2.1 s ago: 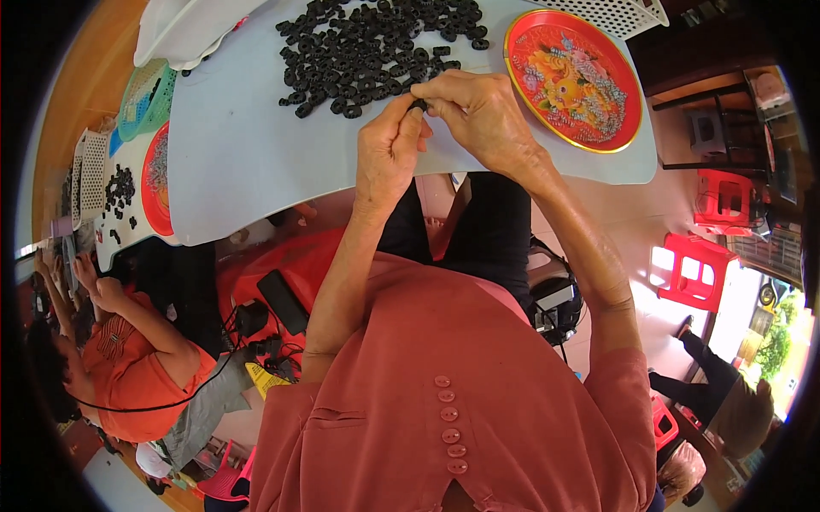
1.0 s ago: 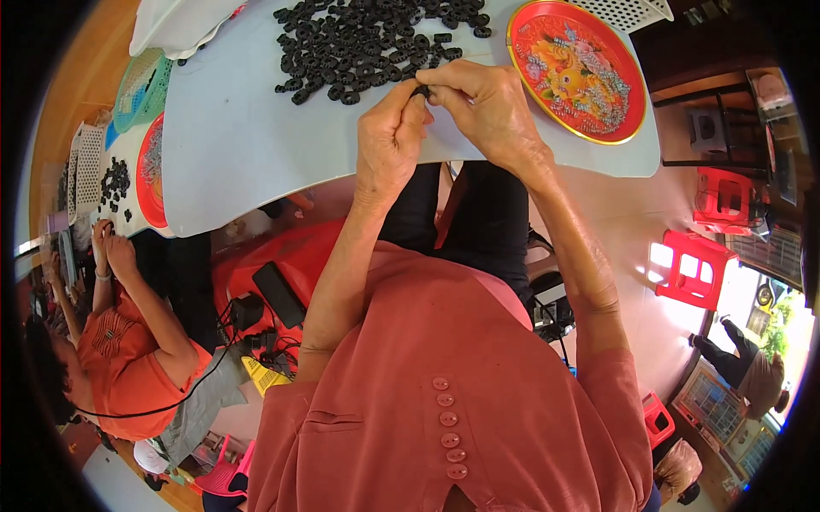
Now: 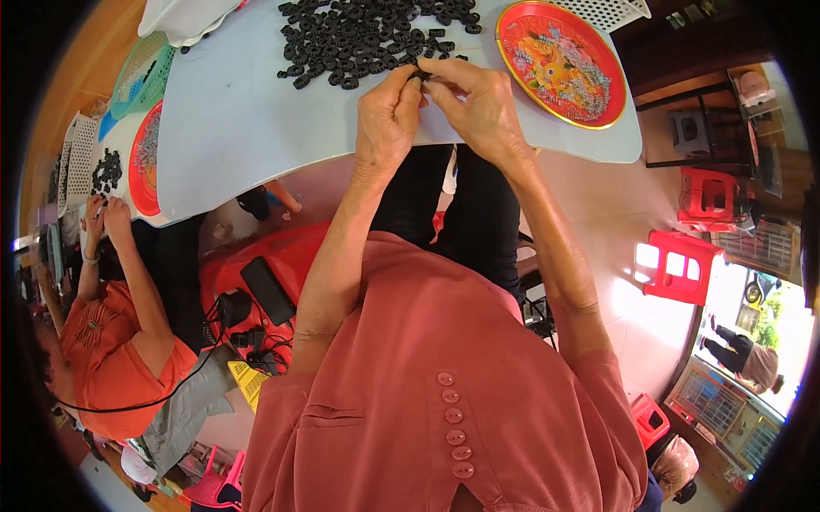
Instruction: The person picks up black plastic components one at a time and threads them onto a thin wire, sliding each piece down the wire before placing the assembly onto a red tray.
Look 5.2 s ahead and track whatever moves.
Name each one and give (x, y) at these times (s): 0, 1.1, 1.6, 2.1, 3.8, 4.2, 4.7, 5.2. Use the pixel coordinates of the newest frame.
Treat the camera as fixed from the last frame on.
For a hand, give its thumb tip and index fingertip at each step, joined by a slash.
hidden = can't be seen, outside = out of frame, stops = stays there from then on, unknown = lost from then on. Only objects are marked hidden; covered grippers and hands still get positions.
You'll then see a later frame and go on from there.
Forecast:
black oval plastic component: (420, 74) (420, 78) (427, 85) (429, 94) (441, 31) hidden hidden hidden
left hand: (413, 80)/(421, 72) (407, 81)/(420, 81) (417, 82)/(435, 95) (418, 91)/(439, 105) (383, 71)/(415, 91) (408, 100)/(416, 100) stops
right hand: (432, 85)/(423, 65) (418, 97)/(418, 59) (428, 101)/(428, 69) (429, 111)/(427, 75) (440, 43)/(453, 29) outside (448, 9)/(438, 2) (449, 1)/outside

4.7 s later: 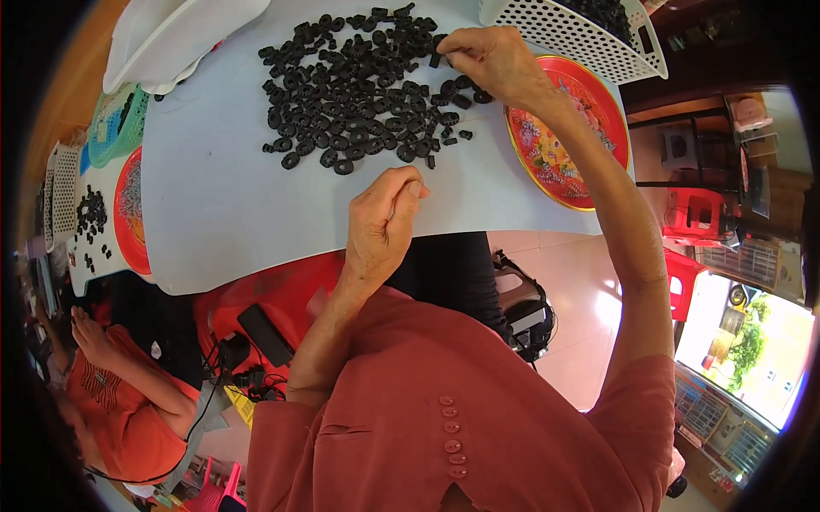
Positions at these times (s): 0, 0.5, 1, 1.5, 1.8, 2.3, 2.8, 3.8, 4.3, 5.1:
black oval plastic component: hidden hidden hidden (413, 143) (433, 158) (422, 176) (419, 176) (425, 174) (412, 166) (402, 165)
left hand: (413, 186)/(420, 183) (413, 184)/(417, 181) (413, 182)/(419, 178) (412, 150)/(409, 135) (415, 159)/(433, 145) (419, 183)/(432, 169) (416, 186)/(425, 166) (425, 182)/(435, 163) (411, 177)/(422, 160) (401, 174)/(412, 160)
right hand: (453, 60)/(443, 50) (455, 49)/(444, 45) (442, 69)/(431, 57) (439, 154)/(436, 147) (476, 155)/(465, 138) (520, 142)/(515, 132) (520, 82)/(520, 77) (453, 174)/(441, 169) (447, 94)/(440, 85) (439, 113)/(432, 102)

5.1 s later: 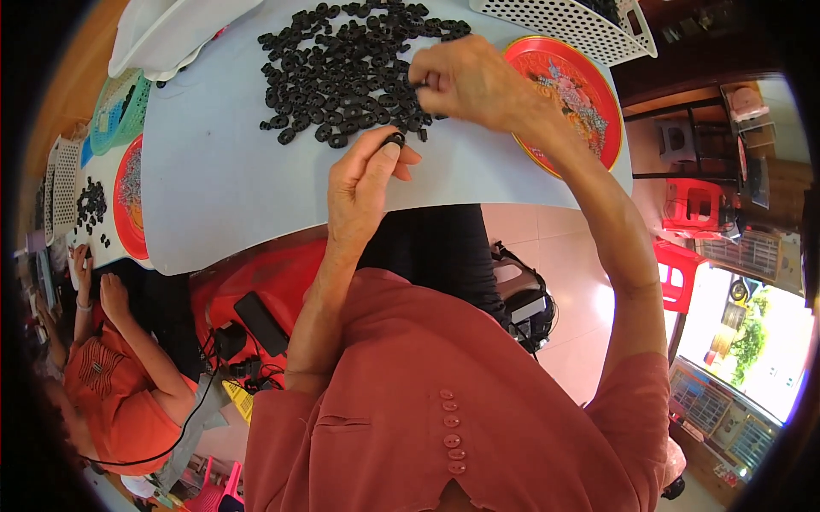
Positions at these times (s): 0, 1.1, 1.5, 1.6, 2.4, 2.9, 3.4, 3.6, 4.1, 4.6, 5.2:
black oval plastic component: (395, 140) (424, 150) (427, 148) (427, 150) (426, 146) (427, 146) (425, 145) (427, 144) (424, 145) (425, 144) (422, 137)
small black plastic insert: (420, 84) (432, 144) (434, 142) (435, 143) (431, 140) (434, 141) (431, 140) (434, 139) (432, 140) (431, 140) hidden
left hand: (394, 148)/(405, 135) (421, 154)/(432, 144) (423, 152)/(433, 145) (423, 153)/(434, 147) (424, 152)/(435, 146) (423, 151)/(435, 142) (423, 150)/(433, 138) (421, 149)/(430, 137) (422, 151)/(431, 138) (423, 150)/(433, 139) (420, 143)/(430, 130)
right hand: (431, 91)/(424, 80) (443, 148)/(429, 140) (449, 140)/(437, 137) (448, 141)/(438, 139) (446, 143)/(433, 134) (448, 142)/(439, 132) (446, 142)/(437, 133) (447, 142)/(438, 134) (446, 140)/(436, 135) (447, 137)/(434, 135) (442, 130)/(428, 125)

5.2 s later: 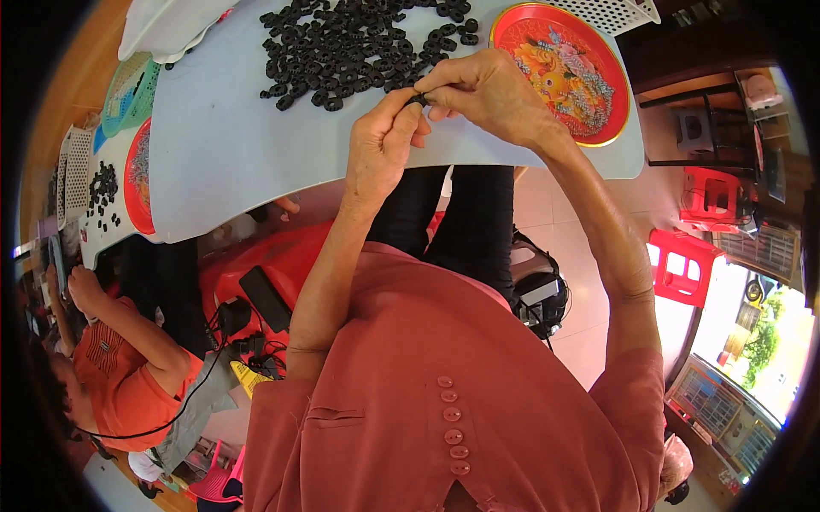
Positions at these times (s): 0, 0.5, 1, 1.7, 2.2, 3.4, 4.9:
black oval plastic component: (416, 100) (416, 98) (416, 101) (417, 100) (421, 103) (413, 83) (435, 124)
left hand: (414, 106)/(426, 95) (416, 106)/(426, 97) (415, 109)/(425, 99) (415, 106)/(422, 96) (419, 109)/(426, 100) (406, 93)/(420, 101) (409, 107)/(424, 134)
right hand: (435, 91)/(422, 88) (434, 92)/(421, 90) (433, 96)/(418, 91) (436, 91)/(423, 88) (439, 98)/(422, 93) (413, 107)/(416, 67) (432, 143)/(440, 106)

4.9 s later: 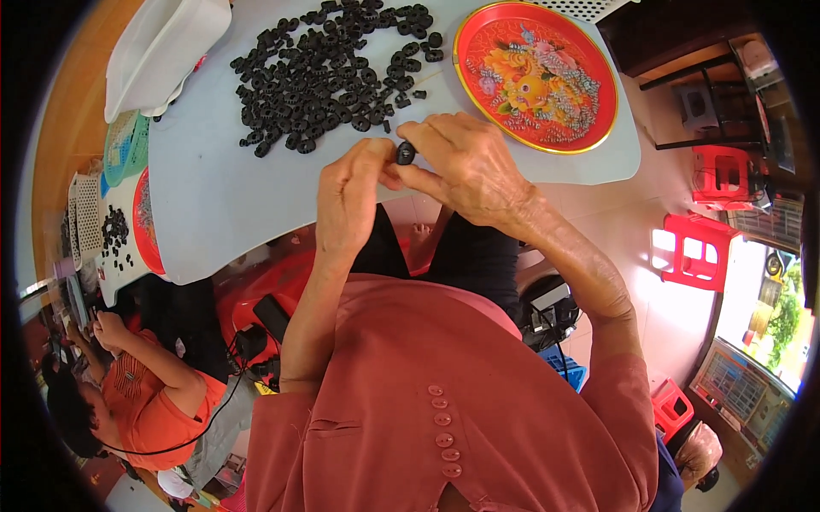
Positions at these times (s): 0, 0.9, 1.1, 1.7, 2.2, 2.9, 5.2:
black oval plastic component: hidden hidden hidden hidden hidden (409, 114) (379, 137)
left hand: (375, 142)/(397, 163) (360, 147)/(369, 142) (363, 149)/(371, 144) (370, 142)/(374, 137) (407, 57)/(403, 51) (411, 123)/(412, 104) (388, 146)/(397, 131)
right hand: (405, 173)/(406, 135) outside (433, 44)/(420, 34) (425, 152)/(419, 142) (422, 151)/(416, 142) (518, 98)/(519, 89) (392, 126)/(393, 123)

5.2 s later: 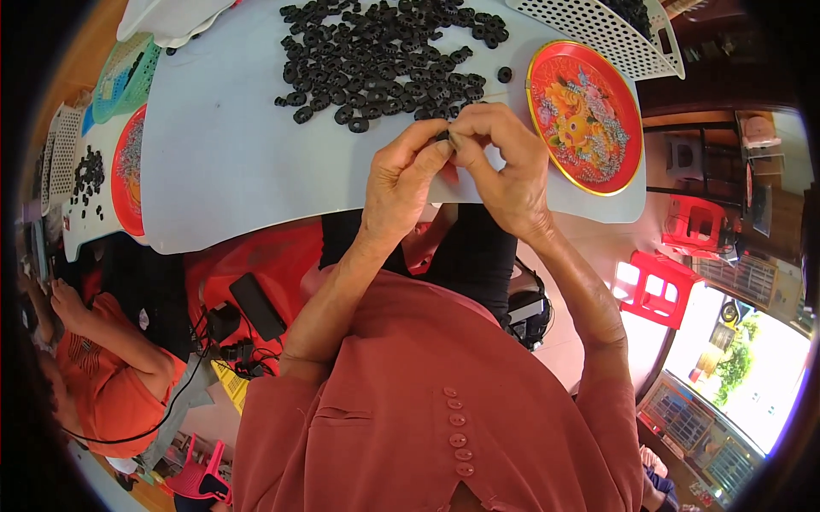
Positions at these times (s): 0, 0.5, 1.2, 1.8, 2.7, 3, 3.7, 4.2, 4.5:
black oval plastic component: (441, 137) (432, 143) (414, 143) (415, 143) (443, 141) (451, 141) (452, 134) stops
left hand: (446, 148)/(455, 134) (429, 152)/(437, 133) (414, 155)/(419, 138) (416, 154)/(420, 136) (440, 151)/(451, 131) (448, 150)/(459, 132) (451, 141)/(459, 129) stops
right hand: (463, 132)/(464, 129) (455, 143)/(453, 131) (447, 62)/(436, 51) (403, 64)/(394, 54) (471, 134)/(457, 124) (477, 138)/(463, 127) (474, 133)/(461, 123) stops

